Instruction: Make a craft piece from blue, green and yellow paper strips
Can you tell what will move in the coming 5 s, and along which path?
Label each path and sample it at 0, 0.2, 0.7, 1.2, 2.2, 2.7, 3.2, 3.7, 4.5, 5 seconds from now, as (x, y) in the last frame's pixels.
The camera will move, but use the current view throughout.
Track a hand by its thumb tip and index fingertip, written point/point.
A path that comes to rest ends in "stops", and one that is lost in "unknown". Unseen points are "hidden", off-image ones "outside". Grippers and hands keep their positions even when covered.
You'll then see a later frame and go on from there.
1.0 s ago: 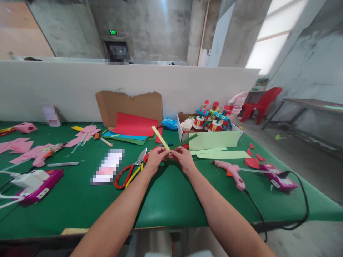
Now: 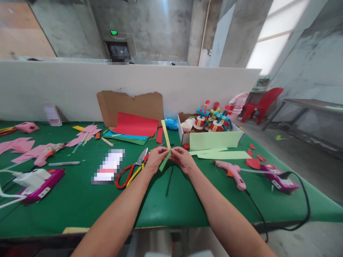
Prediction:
joined yellow and green paper strips: (168, 145) (168, 145) (172, 144) (172, 145) (171, 145) (171, 146) (179, 141) (175, 141) (187, 140) (180, 144)
left hand: (173, 150)/(170, 152) (172, 151)/(170, 152) (175, 152)/(172, 149) (172, 151)/(169, 151) (172, 150)/(168, 152) (171, 150)/(167, 152) (165, 143)/(163, 148) (174, 146)/(172, 150) (174, 141)/(173, 143) (177, 146)/(174, 148)
right hand: (171, 149)/(173, 150) (170, 150)/(172, 151) (173, 147)/(174, 147) (171, 147)/(171, 150) (168, 151)/(169, 151) (169, 151)/(169, 151) (176, 144)/(177, 145) (172, 147)/(172, 148) (181, 142)/(181, 143) (174, 147)/(176, 147)

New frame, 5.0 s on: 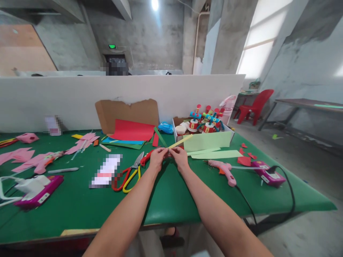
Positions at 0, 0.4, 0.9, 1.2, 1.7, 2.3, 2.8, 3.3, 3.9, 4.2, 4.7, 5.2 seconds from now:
joined yellow and green paper strips: (173, 146) (172, 148) (170, 146) (172, 146) (170, 147) (170, 147) (165, 144) (167, 145) (170, 147) stops
left hand: (170, 147)/(168, 150) (170, 148)/(167, 151) (168, 147)/(165, 150) (168, 148)/(166, 150) (168, 147)/(165, 150) (168, 148)/(165, 150) (163, 145)/(161, 148) (165, 147)/(162, 149) stops
right hand: (168, 148)/(169, 149) (178, 141)/(179, 145) (195, 138)/(194, 141) (170, 146)/(170, 144) (188, 137)/(188, 142) (189, 137)/(190, 141) (191, 136)/(191, 141) (185, 138)/(186, 144) (187, 138)/(188, 141) stops

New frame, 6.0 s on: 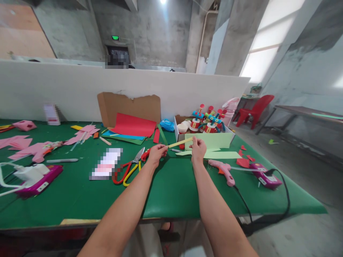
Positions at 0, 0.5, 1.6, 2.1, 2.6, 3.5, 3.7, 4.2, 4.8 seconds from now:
joined yellow and green paper strips: (172, 145) (172, 144) (172, 145) (172, 146) (169, 142) (164, 147) (166, 145) (167, 140) (167, 140)
right hand: (194, 135)/(193, 141) (193, 135)/(192, 141) (188, 137)/(188, 139) (188, 136)/(186, 138) (170, 143)/(174, 146) (161, 151)/(164, 151) (162, 150)/(164, 148) (162, 150)/(165, 152) (162, 151)/(163, 154)

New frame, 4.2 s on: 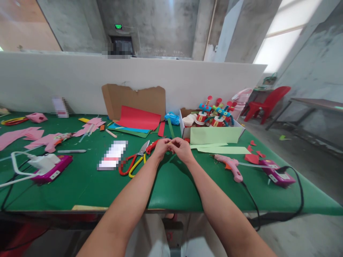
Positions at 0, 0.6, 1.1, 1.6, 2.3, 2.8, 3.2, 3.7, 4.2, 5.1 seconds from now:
left hand: (174, 145)/(174, 145) (175, 145)/(175, 144) (173, 145)/(174, 144) (173, 144)/(171, 145) (174, 143)/(174, 144) (176, 142)/(174, 144) (173, 141)/(174, 140) (172, 137)/(169, 140) (168, 134)/(164, 137) (172, 137)/(168, 139)
right hand: (168, 144)/(170, 146) (167, 145)/(168, 148) (168, 144)/(169, 148) (168, 142)/(171, 149) (168, 142)/(170, 149) (173, 140)/(170, 143) (175, 143)/(169, 140) (191, 129)/(190, 130) (192, 135)/(193, 132) (192, 130)/(193, 134)

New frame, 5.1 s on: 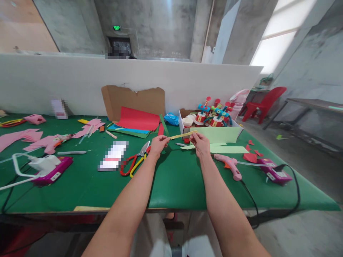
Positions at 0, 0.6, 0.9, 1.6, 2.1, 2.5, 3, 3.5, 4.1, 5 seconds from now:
right hand: (192, 130)/(192, 134) (194, 131)/(194, 137) (192, 132)/(194, 138) (192, 130)/(194, 135) (195, 129)/(195, 132) (193, 131)/(193, 137) (194, 131)/(195, 138) (189, 132)/(190, 137) (174, 141)/(175, 142) (175, 140)/(177, 141)

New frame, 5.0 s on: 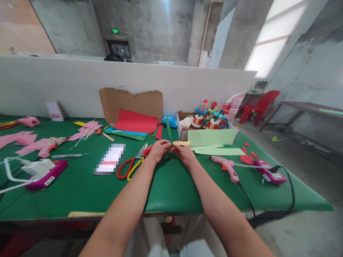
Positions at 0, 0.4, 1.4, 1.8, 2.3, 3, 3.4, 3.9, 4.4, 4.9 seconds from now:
joined yellow and green paper strips: (175, 142) (169, 144) (167, 143) (165, 143) (165, 143) (166, 144) (166, 144) (178, 145) (172, 150) (175, 148)
right hand: (172, 143)/(174, 143) (172, 142)/(174, 143) (172, 142)/(175, 142) (172, 143)/(175, 142) (172, 144)/(175, 143) (172, 144)/(176, 143) (173, 142)/(175, 143) (179, 138)/(180, 139) (172, 143)/(174, 144) (174, 141)/(177, 143)

